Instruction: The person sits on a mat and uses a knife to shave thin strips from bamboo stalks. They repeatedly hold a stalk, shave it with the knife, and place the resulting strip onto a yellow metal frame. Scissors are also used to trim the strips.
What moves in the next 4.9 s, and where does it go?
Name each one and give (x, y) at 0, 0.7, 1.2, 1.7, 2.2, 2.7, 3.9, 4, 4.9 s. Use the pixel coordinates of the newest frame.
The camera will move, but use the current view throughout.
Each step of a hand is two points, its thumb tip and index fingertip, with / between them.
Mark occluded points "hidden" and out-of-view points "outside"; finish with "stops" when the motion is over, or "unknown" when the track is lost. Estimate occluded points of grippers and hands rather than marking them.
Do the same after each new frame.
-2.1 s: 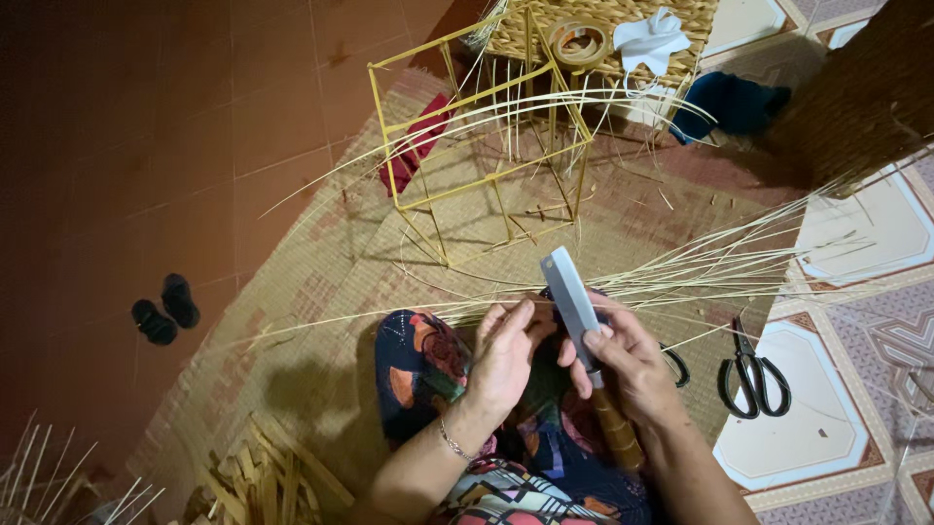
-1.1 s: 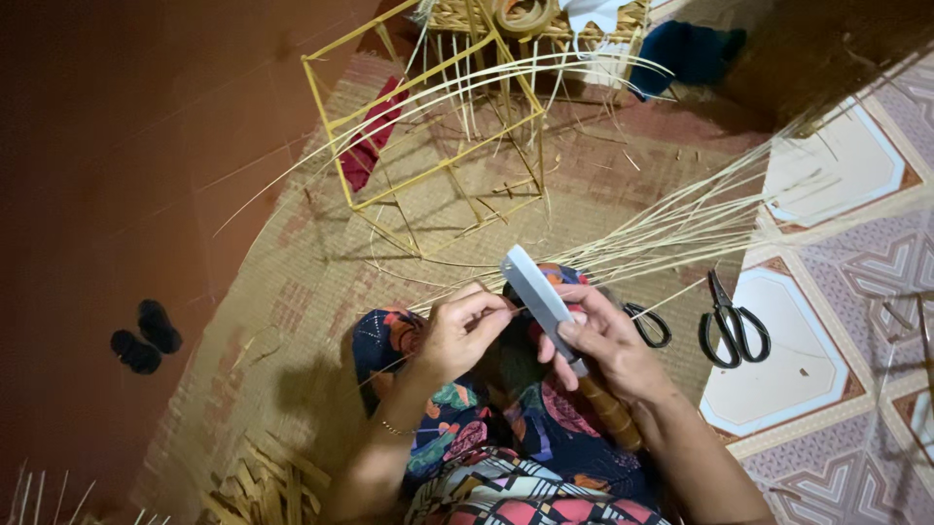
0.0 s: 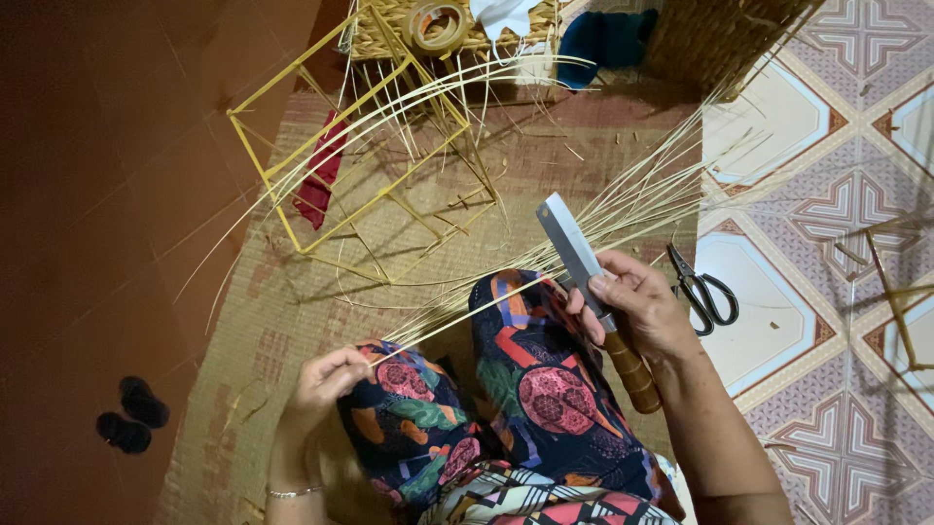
knife with wooden handle: (598, 303) (577, 323) (634, 294) (722, 289) (731, 336) (712, 343) (706, 342) (692, 335) (535, 344)
thin bamboo strip: (464, 318) (480, 319) (464, 321) (402, 286) (381, 123) (390, 132) hidden hidden hidden
left hand: (359, 369)/(365, 375) (426, 352)/(429, 354) (383, 366)/(387, 367) (359, 314)/(366, 307) (402, 119)/(403, 116) (436, 117)/(435, 112) (490, 283)/(489, 281) (475, 284)/(473, 281) (449, 343)/(449, 335)
right hand: (597, 280)/(576, 266) (569, 296)/(550, 283) (636, 269)/(616, 253) (733, 259)/(721, 235) (746, 303)/(731, 286) (725, 313)/(715, 301) (718, 314)/(705, 300) (700, 309)/(688, 292) (523, 328)/(505, 301)

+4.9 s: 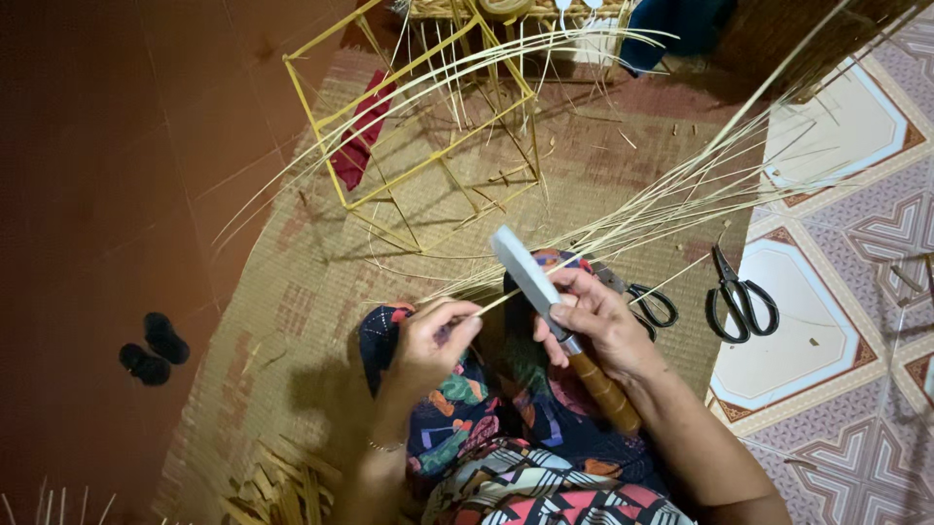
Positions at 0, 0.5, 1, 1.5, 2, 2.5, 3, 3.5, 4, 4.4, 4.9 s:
knife with wooden handle: (562, 330) (581, 319) (584, 311) (596, 318) (634, 301) (684, 291) (756, 273) (674, 296) (644, 332) (571, 335) (588, 317)
thin bamboo strip: (584, 251) (530, 286) (513, 284) (522, 292) (515, 288) (511, 290) (430, 255) (87, 279) outside (529, 217) (544, 258)
left hand: (474, 319)/(474, 312) (455, 325)/(456, 324) (441, 325)/(447, 315) (472, 314)/(475, 317) (433, 318)/(436, 321) (402, 327)/(406, 330) (376, 309)/(380, 308) (91, 258)/(64, 266) outside (452, 261)/(466, 258) (514, 316)/(524, 321)
right hand: (552, 312)/(535, 284) (573, 295)/(564, 276) (577, 287)/(574, 268) (590, 291)/(584, 273) (632, 275)/(630, 255) (687, 263)/(686, 244) (762, 245)/(757, 220) (681, 276)/(665, 246) (650, 319)/(621, 274) (572, 316)/(551, 257) (580, 291)/(565, 262)

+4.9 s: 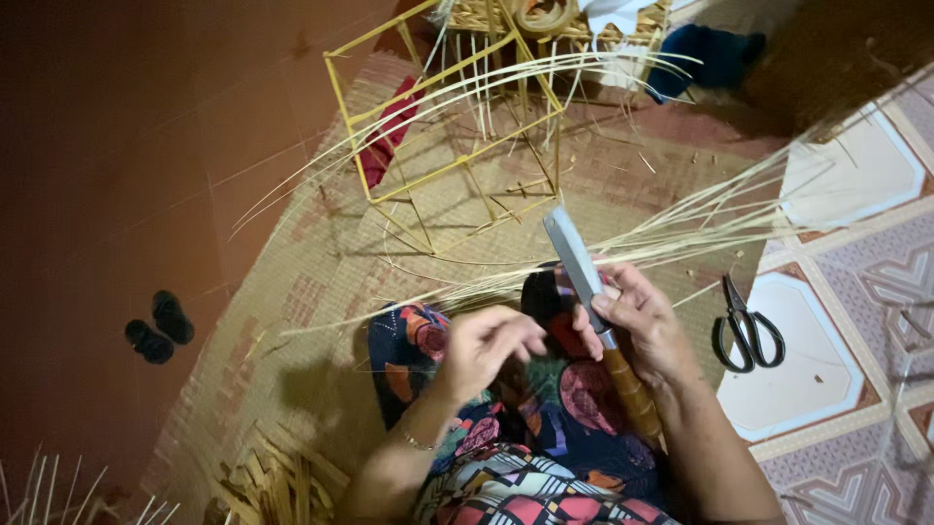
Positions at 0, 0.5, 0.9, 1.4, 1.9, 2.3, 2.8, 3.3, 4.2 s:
knife with wooden handle: (601, 324) (579, 335) (580, 332) (610, 315) (628, 303) (622, 307) (575, 331) (596, 318) (657, 301)
thin bamboo strip: (562, 262) (568, 268) (585, 278) (543, 290) (513, 289) (503, 290) (586, 267) (532, 292) (496, 294)
left hand: (527, 317)/(536, 323) (518, 292)/(520, 283) (525, 307)/(525, 300) (464, 324)/(468, 318) (397, 332)/(401, 326) (378, 333)/(383, 322) (517, 304)/(518, 299) (461, 324)/(463, 320) (377, 342)/(380, 339)
right hand: (596, 298)/(582, 268) (573, 312)/(558, 279) (576, 310)/(565, 290) (609, 292)/(603, 275) (631, 277)/(629, 257) (619, 281)/(620, 263) (571, 306)/(565, 288) (596, 294)/(589, 276) (658, 276)/(658, 254)

